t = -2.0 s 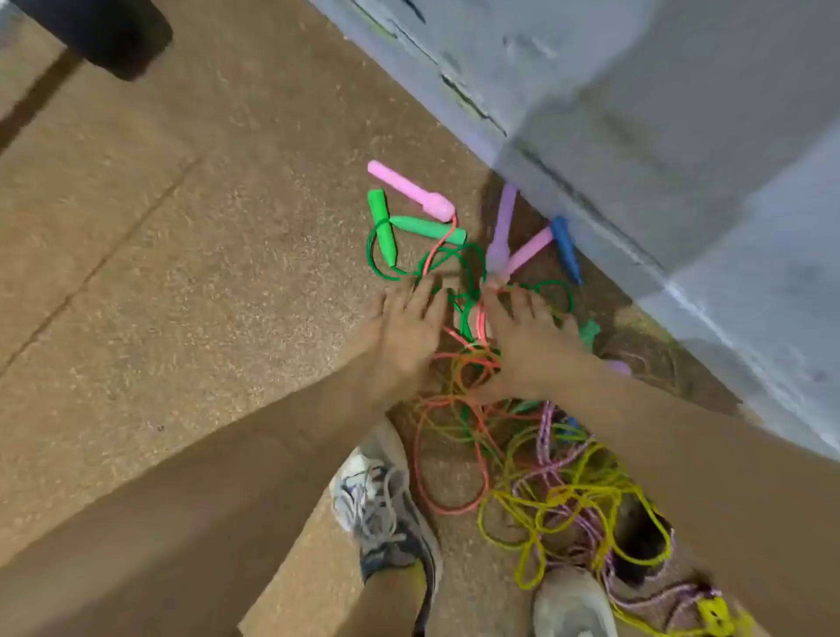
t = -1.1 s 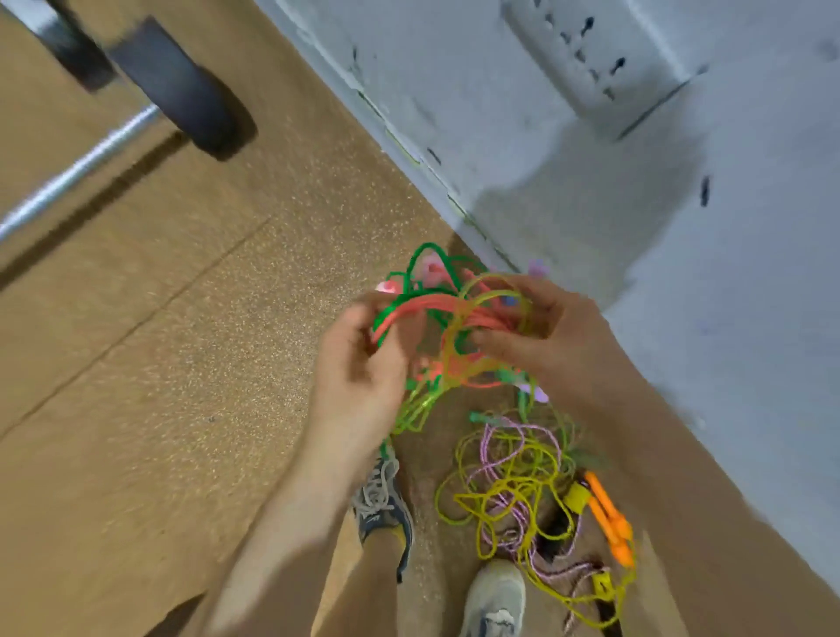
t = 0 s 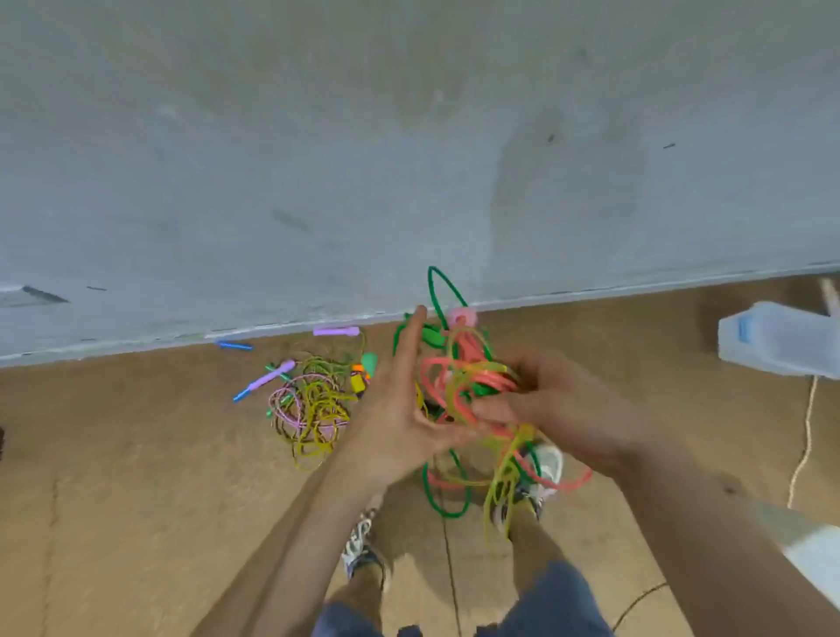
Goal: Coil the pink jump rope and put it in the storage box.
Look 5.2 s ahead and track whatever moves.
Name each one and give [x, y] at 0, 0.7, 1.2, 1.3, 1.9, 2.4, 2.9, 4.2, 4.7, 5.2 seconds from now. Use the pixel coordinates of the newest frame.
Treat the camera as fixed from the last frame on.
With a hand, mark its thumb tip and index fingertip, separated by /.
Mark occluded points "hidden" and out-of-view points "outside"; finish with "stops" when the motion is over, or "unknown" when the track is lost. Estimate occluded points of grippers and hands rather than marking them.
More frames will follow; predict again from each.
pink jump rope: [466, 387] [763, 331] [715, 326] [696, 337] stops
green jump rope: [446, 348] [744, 301] [690, 308] [674, 326] stops
yellow jump rope with orange handles: [322, 414] [322, 414] [322, 414] [322, 414] [322, 414] [322, 414] [322, 414] [399, 403] [249, 364] [600, 306]
tangled bunch of multicolored jump ropes: [308, 398] [308, 398] [308, 398] [308, 398] [308, 398] [308, 398] [308, 398] [270, 320] [337, 256] [606, 250]
left hand: [486, 434]/[434, 311] outside outside outside [783, 521]/[764, 473] [424, 499]/[396, 495] [345, 398]/[311, 406] [350, 410]/[359, 408] [155, 318]/[13, 234] outside
right hand: [474, 417]/[464, 405] outside outside outside outside [422, 369]/[413, 341] [337, 374]/[320, 340] [238, 323]/[248, 313] [354, 303]/[341, 290] outside

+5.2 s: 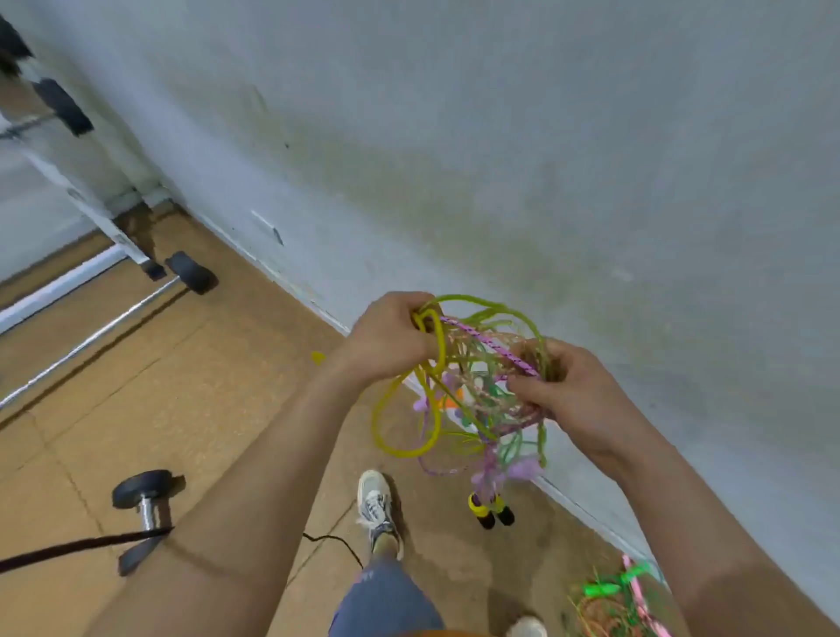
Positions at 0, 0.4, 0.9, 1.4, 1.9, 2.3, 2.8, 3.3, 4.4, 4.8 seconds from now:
pink jump rope: [627, 607] [627, 607] [627, 607] [627, 607] [627, 607] [627, 607] outside outside outside outside
green jump rope: [610, 588] [610, 588] [610, 588] [610, 588] [610, 588] [610, 588] outside outside outside outside
yellow jump rope with orange handles: [413, 381] [581, 505] [586, 588] outside stops
tangled bunch of multicolored jump ropes: [479, 387] [634, 502] [642, 577] outside outside outside outside outside outside outside
left hand: [441, 347]/[438, 337] [707, 529]/[720, 508] [732, 621]/[710, 597] [605, 609]/[616, 610] [581, 574]/[589, 579] [596, 603]/[605, 614] outside outside outside outside
right hand: [504, 388]/[498, 370] [824, 621]/outside outside outside [603, 622]/[593, 602] outside outside outside outside outside

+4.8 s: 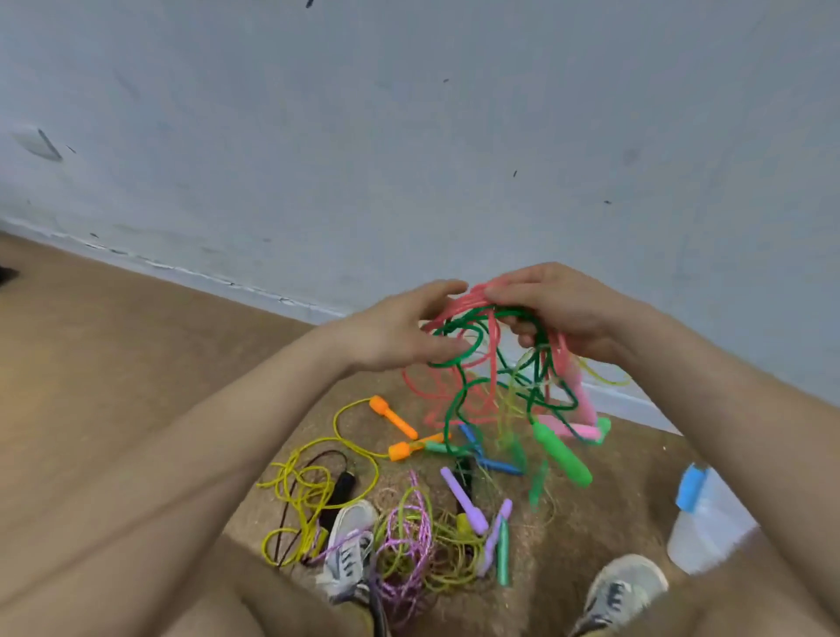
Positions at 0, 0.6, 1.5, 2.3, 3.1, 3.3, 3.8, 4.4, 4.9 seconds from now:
pink jump rope: [486, 335] [459, 331] [433, 340] [524, 304] [402, 251] [456, 312] [453, 262] [461, 276] [421, 317]
green jump rope: [505, 368] [439, 356] [437, 455] stops
left hand: [460, 345]/[466, 294] [460, 260]/[468, 283] [428, 195]/[443, 218] [499, 367]/[502, 376] outside [326, 197]/[291, 225] [406, 291]/[416, 308] [490, 287]/[477, 321] [259, 178]/[287, 190]
right hand: [480, 293]/[474, 308] [512, 289]/[515, 305] [442, 306]/[435, 312] [559, 176]/[553, 193] [408, 309]/[454, 339] [434, 181]/[455, 215] [510, 83]/[503, 108] [492, 48]/[473, 55] [428, 355]/[435, 377]

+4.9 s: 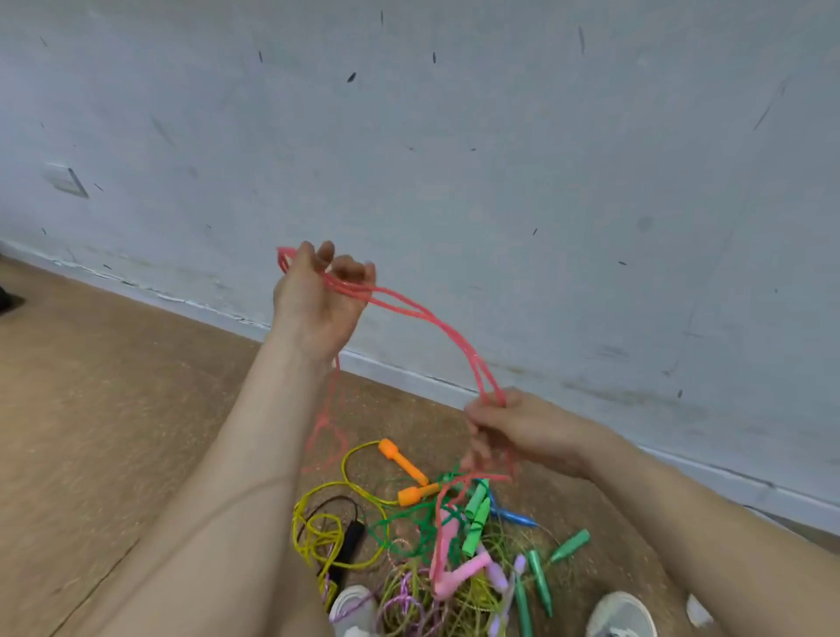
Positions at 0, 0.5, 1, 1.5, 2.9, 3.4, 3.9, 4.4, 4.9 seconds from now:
pink jump rope: [446, 368] [495, 362] [432, 431] [503, 365] [499, 386] [463, 404] [461, 398] [467, 360] [477, 381]
left hand: [310, 240]/[337, 252] [510, 358]/[509, 380] [462, 289]/[462, 334] [496, 381]/[523, 415] [467, 304]/[481, 333] [443, 280]/[419, 329] [435, 273]/[394, 330] [434, 303]/[446, 313] [467, 393]/[463, 390]
right hand: [463, 412]/[473, 436] [548, 195]/[550, 204] [431, 381]/[418, 381] [498, 282]/[515, 288] [475, 383]/[457, 381] [465, 421]/[412, 408] [493, 467]/[457, 423] [465, 386]/[461, 381] [498, 399]/[502, 398]

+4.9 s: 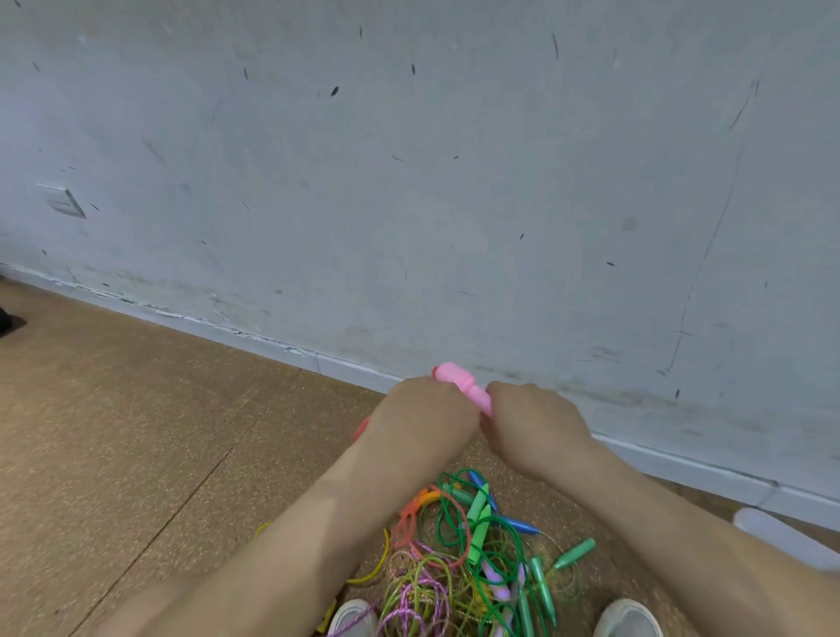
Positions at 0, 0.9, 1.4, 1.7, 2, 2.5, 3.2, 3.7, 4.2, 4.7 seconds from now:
pink jump rope: [462, 387] [447, 461] [517, 332] [511, 350] [502, 371] [502, 410] [477, 502] [490, 468] [518, 400] [497, 391]
left hand: [450, 400]/[448, 397] [470, 448]/[464, 437] [492, 373]/[510, 394] [488, 386]/[496, 375] [468, 436]/[469, 420] [484, 417]/[484, 407] [504, 492]/[481, 453] [456, 492]/[480, 457] [441, 403]/[393, 430] [485, 373]/[512, 367]
right hand: [484, 405]/[489, 404] [448, 499]/[459, 413] [522, 327]/[529, 351] [515, 344]/[523, 364] [508, 350]/[503, 365] [481, 370]/[495, 405] [510, 532]/[496, 495] [498, 483]/[538, 470] [565, 426]/[577, 451] [525, 425]/[528, 447]

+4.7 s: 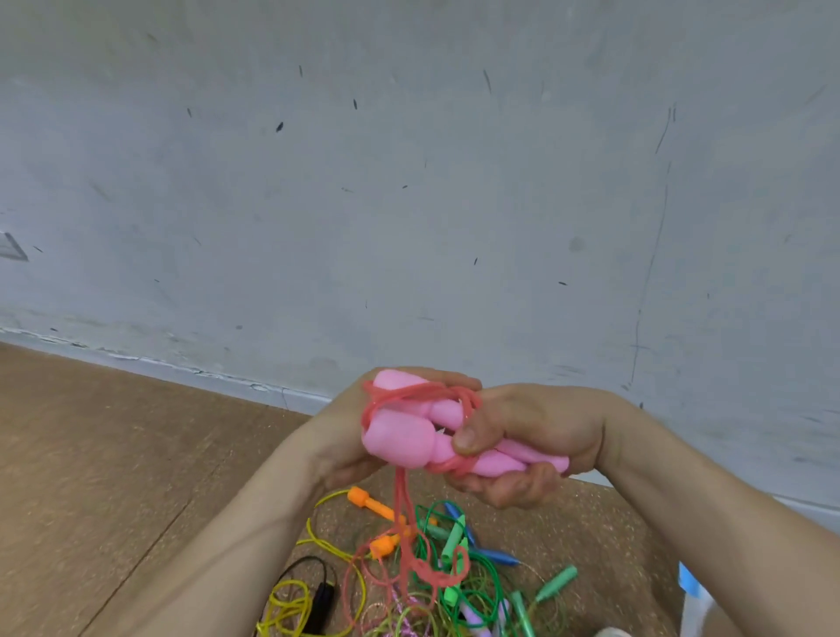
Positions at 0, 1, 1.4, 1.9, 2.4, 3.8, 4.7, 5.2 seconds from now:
pink jump rope: [440, 427] [428, 352] [438, 364] [443, 459] [429, 509] [416, 374] [448, 390] [400, 475]
left hand: [433, 406]/[459, 398] [437, 403]/[455, 413] [440, 409]/[450, 430] [439, 454]/[431, 450] [436, 446]/[431, 454] [415, 369]/[427, 388] [447, 399]/[441, 404] [429, 391]/[412, 428]
right hand: [458, 467]/[469, 487] [446, 327]/[432, 392] [484, 333]/[474, 385] [447, 389]/[475, 423] [424, 492]/[485, 476] [450, 320]/[461, 396] [442, 349]/[450, 356] [393, 420]/[447, 435]

